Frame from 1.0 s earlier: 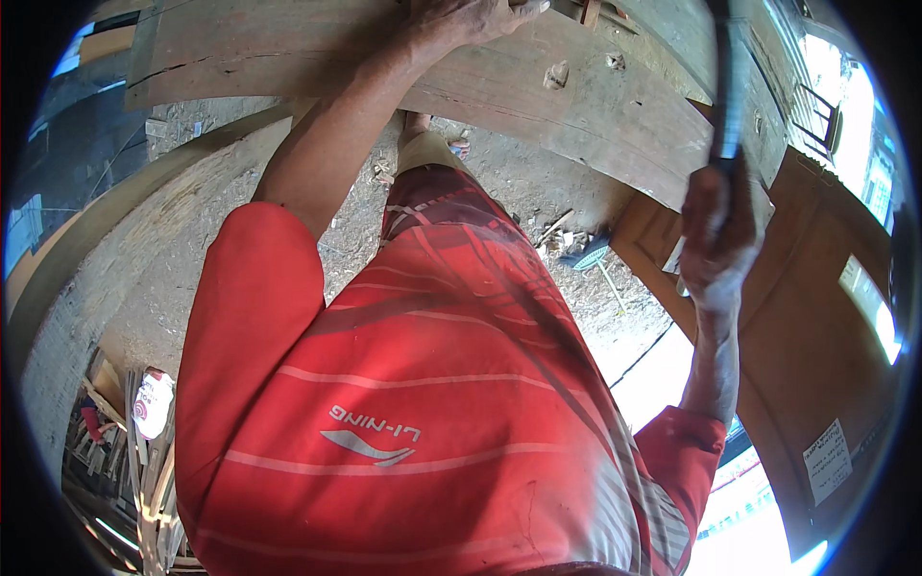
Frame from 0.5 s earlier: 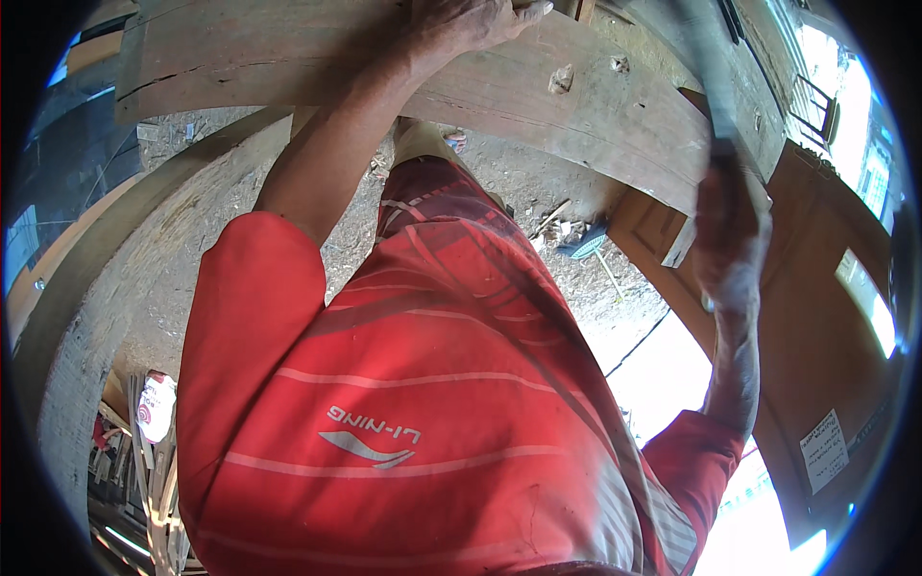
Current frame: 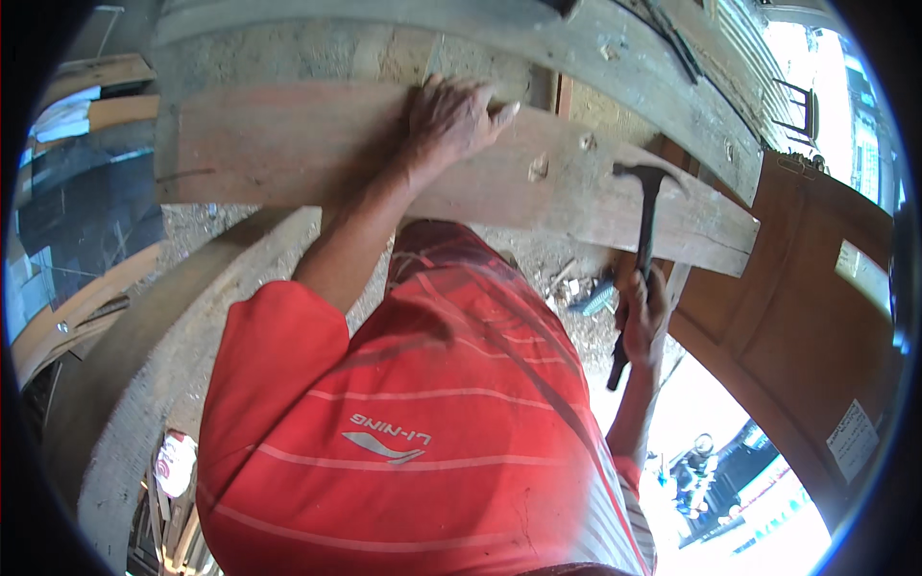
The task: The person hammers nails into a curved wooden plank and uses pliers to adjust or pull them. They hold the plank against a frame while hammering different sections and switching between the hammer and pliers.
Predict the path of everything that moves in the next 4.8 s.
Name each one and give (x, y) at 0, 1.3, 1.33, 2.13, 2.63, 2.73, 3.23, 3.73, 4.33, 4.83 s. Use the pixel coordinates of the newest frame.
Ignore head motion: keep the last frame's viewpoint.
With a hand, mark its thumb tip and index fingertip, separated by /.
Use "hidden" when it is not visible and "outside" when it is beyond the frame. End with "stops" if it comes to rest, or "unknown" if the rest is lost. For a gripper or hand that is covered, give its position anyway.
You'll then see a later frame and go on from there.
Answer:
claw hammer with black handle: (645, 245) (615, 343) (612, 345) (607, 304) (564, 314) (557, 324) (568, 329) (580, 335) (590, 331) (657, 486)
long brown wooden plank: (468, 166) (517, 230) (512, 236) (497, 197) stops
black and yellow screwdriver: hidden outside outside outside outside outside (574, 180) (562, 188) (564, 222) (567, 233)
left hand: (516, 112)/(487, 98) (447, 249)/(489, 206) (439, 261)/(492, 218) (459, 238)/(502, 205) outside outside (559, 200)/(566, 165) (550, 209)/(557, 178) (559, 234)/(564, 207) (564, 239)/(565, 217)
right hand: (635, 272)/(629, 271) (608, 334)/(596, 343) (605, 337)/(595, 346) (621, 284)/(613, 291) (564, 313)/(552, 317) (556, 324)/(544, 327) (560, 330)/(548, 330) (569, 337)/(556, 339) (554, 350)/(561, 337) (622, 448)/(627, 426)

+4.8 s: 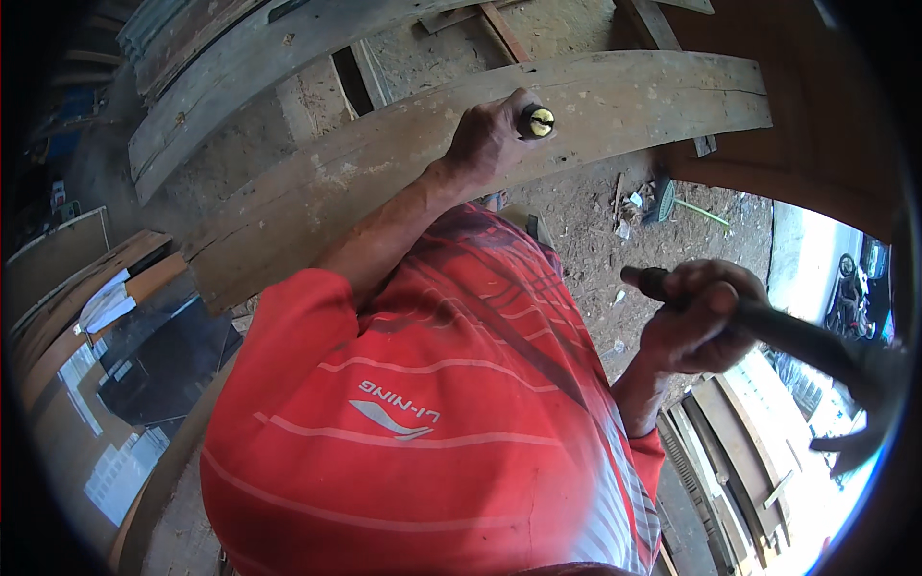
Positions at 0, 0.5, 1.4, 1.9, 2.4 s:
claw hammer with black handle: (781, 331) (703, 197) (661, 214) (640, 220) (620, 216)
long brown wooden plank: (483, 137) (483, 137) (490, 107) (462, 47) (445, 35)
black and yellow screwdriver: (533, 122) (532, 120) (504, 37) outside outside
left hand: (548, 135)/(532, 115) (550, 138)/(533, 120) (467, 163)/(495, 91) (438, 59)/(457, 31) (435, 38)/(446, 17)
right hand: (711, 300)/(708, 273) (648, 231)/(649, 237) (625, 230)/(618, 235) (613, 241)/(606, 242) (597, 240)/(591, 240)

